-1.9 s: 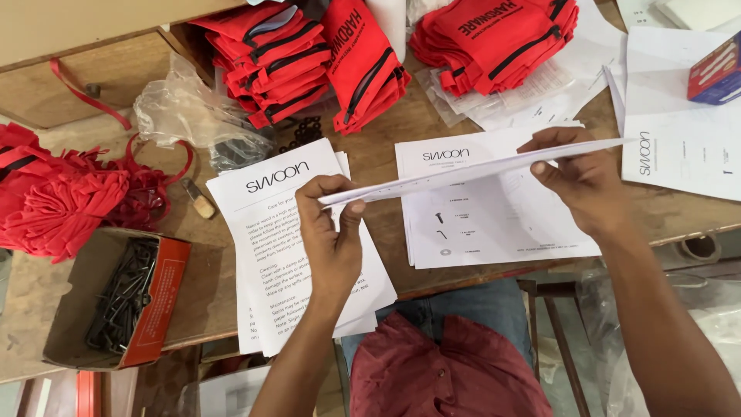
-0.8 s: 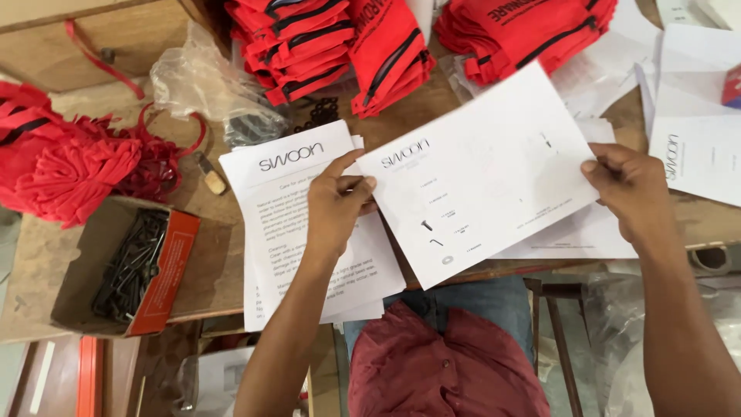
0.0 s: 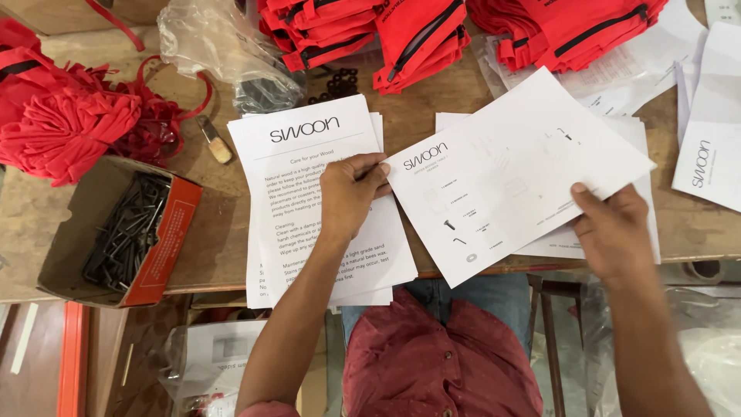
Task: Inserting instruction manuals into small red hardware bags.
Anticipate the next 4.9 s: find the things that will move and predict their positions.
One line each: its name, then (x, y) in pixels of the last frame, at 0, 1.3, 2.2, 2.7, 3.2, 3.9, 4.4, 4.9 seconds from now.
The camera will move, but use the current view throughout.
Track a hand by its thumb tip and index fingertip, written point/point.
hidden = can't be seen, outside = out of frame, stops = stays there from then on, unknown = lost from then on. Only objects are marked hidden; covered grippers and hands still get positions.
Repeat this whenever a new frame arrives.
white instruction sheet set: (515, 174) (447, 196) (452, 194) (494, 252) (496, 187) (443, 173) stops
left hand: (386, 167)/(386, 157) (384, 166)/(384, 155) (385, 164)/(384, 153) (468, 196)/(465, 184) (522, 258)/(521, 225) (459, 264)/(445, 232) (458, 259)/(448, 233) (467, 245)/(452, 229)
right hand: (578, 189)/(584, 160) (473, 275)/(456, 227) (493, 232)/(502, 192) unknown

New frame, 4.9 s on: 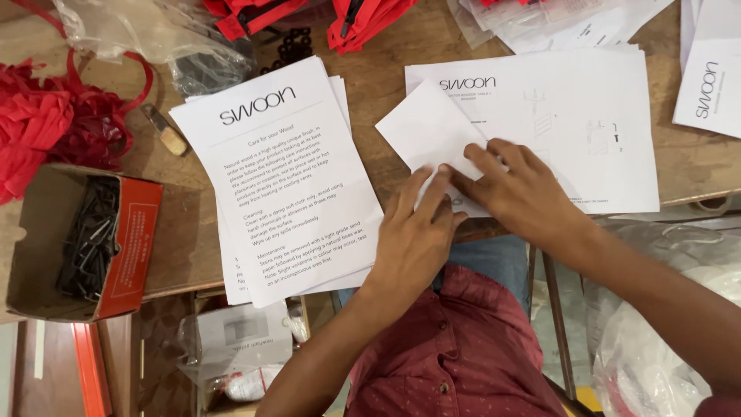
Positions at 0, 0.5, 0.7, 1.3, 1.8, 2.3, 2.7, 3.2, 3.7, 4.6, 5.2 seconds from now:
white instruction sheet set: (431, 133) (436, 131) (437, 129) (434, 132) (461, 154) (459, 151) (444, 137) (434, 162) (439, 172) (613, 91) (591, 99)
red hardware pouch: outside outside outside outside outside outside outside outside outside (416, 113) (444, 125)
left hand: (464, 217)/(446, 200) (461, 185)/(490, 148) (465, 180)/(496, 142) (465, 184)/(490, 145) (437, 119)/(448, 89) (422, 106)/(453, 54) (381, 134)/(393, 123) (373, 158)/(381, 151) (370, 176)/(381, 161) (490, 148)/(485, 110) (492, 146)/(497, 138)
right hand: (486, 189)/(452, 162) (523, 173)/(514, 149) (531, 189)/(514, 169) (530, 184)/(514, 159) (517, 186)/(510, 155) (484, 159)/(509, 149) (561, 3)/outside outside outside (637, 114)/(665, 71) (509, 154)/(502, 145)

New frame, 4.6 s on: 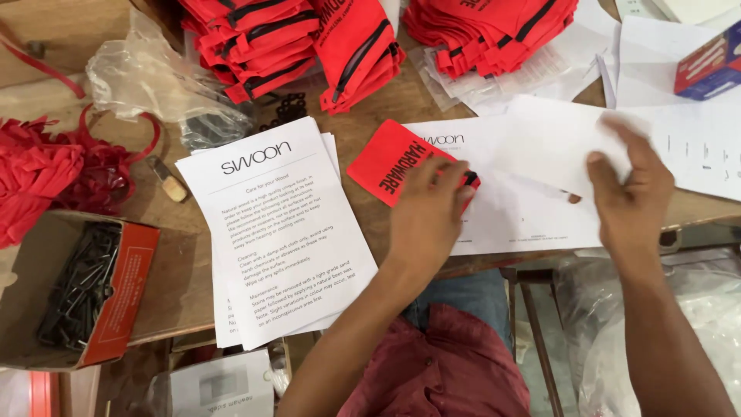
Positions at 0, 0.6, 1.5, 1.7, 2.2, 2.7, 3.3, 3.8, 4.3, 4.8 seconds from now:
white instruction sheet set: (562, 145) (545, 151) (561, 132) (564, 189) (515, 207) (501, 225) (496, 223) (489, 222) hidden hidden
red hardware pouch: (408, 166) (420, 172) (408, 162) (415, 161) (413, 167) (409, 159) (445, 148) (445, 159) (453, 167) (476, 167)
left hand: (468, 192)/(461, 161) (469, 191)/(473, 184) (455, 211)/(436, 199) (454, 202)/(437, 197) (441, 203)/(435, 202) (452, 185)/(439, 186) (447, 211)/(459, 185) (449, 218)/(460, 195) (467, 233)/(488, 213) (458, 221)/(432, 171)
right hand: (583, 163)/(598, 129) (485, 198)/(479, 190) (538, 170)/(543, 156) (558, 215)/(568, 193) (515, 232)/(524, 208) (495, 243)/(491, 229) (488, 240)/(485, 225) (494, 248)/(523, 199) (493, 224)/(514, 194) (496, 216)/(500, 208)

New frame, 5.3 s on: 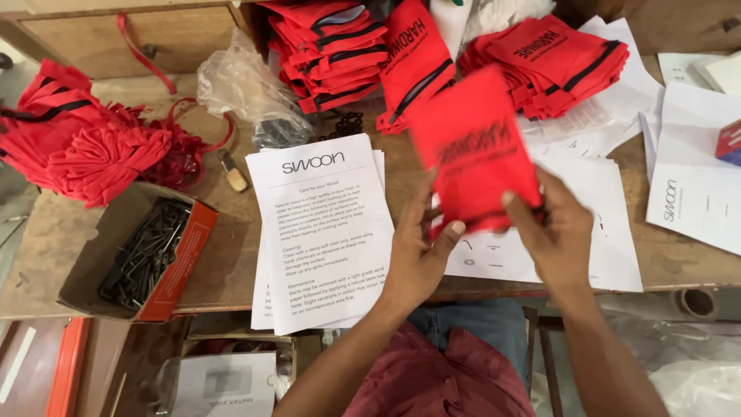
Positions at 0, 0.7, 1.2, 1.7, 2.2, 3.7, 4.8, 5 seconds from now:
red hardware pouch: (475, 151) (396, 60) (390, 61) (410, 104) stops
Swoon assembly diagram sheet: (567, 208) (567, 208) (567, 208) (567, 208) (567, 208) (541, 220) stops
left hand: (460, 229)/(440, 178) (394, 261)/(398, 250) (408, 304)/(410, 263) (408, 306)/(401, 259) (413, 305)/(411, 263) (401, 284)/(399, 267) (399, 281)/(395, 263) (399, 281)/(394, 263)
right hand: (504, 200)/(515, 163) (431, 96)/(439, 55) (415, 63)/(409, 21) (458, 256)/(446, 221) (453, 276)/(443, 246) (461, 257)/(459, 246) (445, 277)/(437, 238) (448, 274)/(439, 238)

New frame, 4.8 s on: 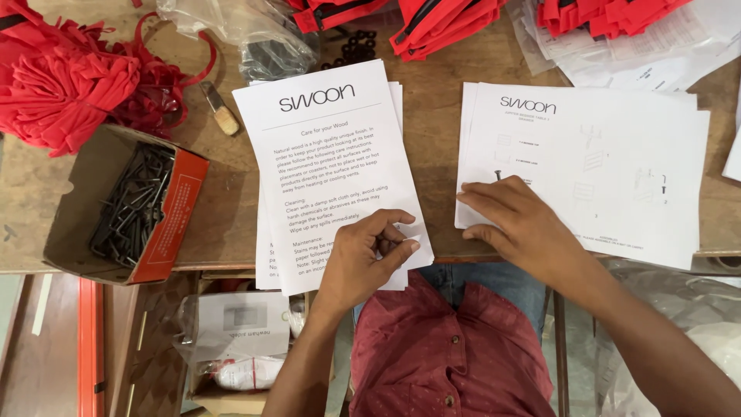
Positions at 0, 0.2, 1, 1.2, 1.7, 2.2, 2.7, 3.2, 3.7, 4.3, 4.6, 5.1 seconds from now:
Swoon assembly diagram sheet: (585, 174) (582, 172) (572, 174) (577, 169) (575, 166) (587, 162) (592, 164) (583, 170) (577, 168) (575, 167) (668, 149) (533, 175)
Swoon wood care sheet: (332, 174) (332, 174) (332, 174) (332, 174) (332, 174) (332, 174) (332, 174) (332, 174) (332, 174) (329, 175) (472, 188) (432, 214)
left hand: (413, 243)/(410, 222) (414, 243)/(409, 222) (456, 229)/(445, 196) (475, 212)/(448, 172) (496, 232)/(494, 208) (486, 227)/(480, 189) (481, 233)/(492, 183) (476, 225)/(505, 194) (442, 276)/(434, 220) (405, 252)/(410, 227) (461, 299)/(487, 284) (457, 274)/(469, 267)
right hand: (467, 240)/(461, 195) (470, 236)/(464, 194) (493, 226)/(487, 211) (487, 248)/(483, 217) (499, 213)/(492, 194) (504, 218)/(501, 188) (489, 263)/(497, 191) (512, 248)/(523, 199) (537, 208)/(549, 203) (546, 207)/(550, 210) (650, 228)/(627, 235) (529, 260)/(496, 220)

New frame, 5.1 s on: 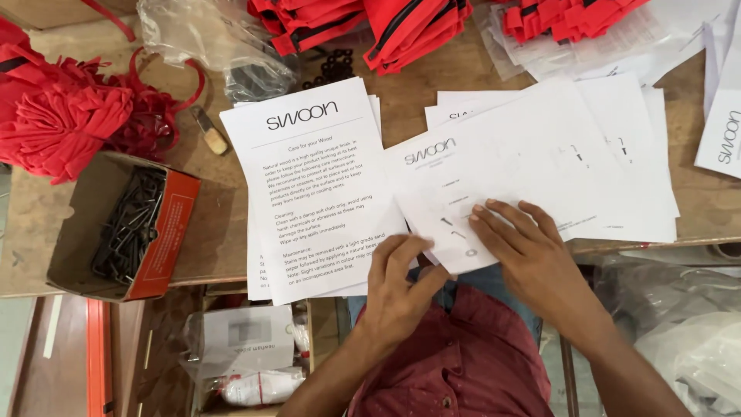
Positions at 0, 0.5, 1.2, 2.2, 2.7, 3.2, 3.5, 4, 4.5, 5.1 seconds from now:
Swoon assembly diagram sheet: (498, 174) (487, 176) (498, 175) (482, 141) (488, 141) (493, 170) (499, 168) (425, 202) (425, 204) (432, 199)
Swoon wood care sheet: (411, 218) hidden hidden hidden hidden hidden hidden (438, 189) (431, 196) (435, 196)
left hand: (438, 274)/(447, 265) (419, 238)/(375, 203) (385, 195)/(363, 172) (364, 179)/(334, 157) (362, 169)/(342, 150) (366, 163)/(363, 140) (364, 164)/(364, 150) (364, 165)/(359, 141) (365, 164)/(363, 149) (364, 165)/(362, 152)
right hand: (509, 256)/(473, 220) (500, 245)/(474, 221) (566, 144)/(593, 91) (556, 153)/(566, 130) (575, 150)/(594, 146) (591, 149)/(585, 139) (605, 142)/(606, 115) (491, 239)/(449, 213) (484, 256)/(439, 228) (452, 297)/(441, 227)

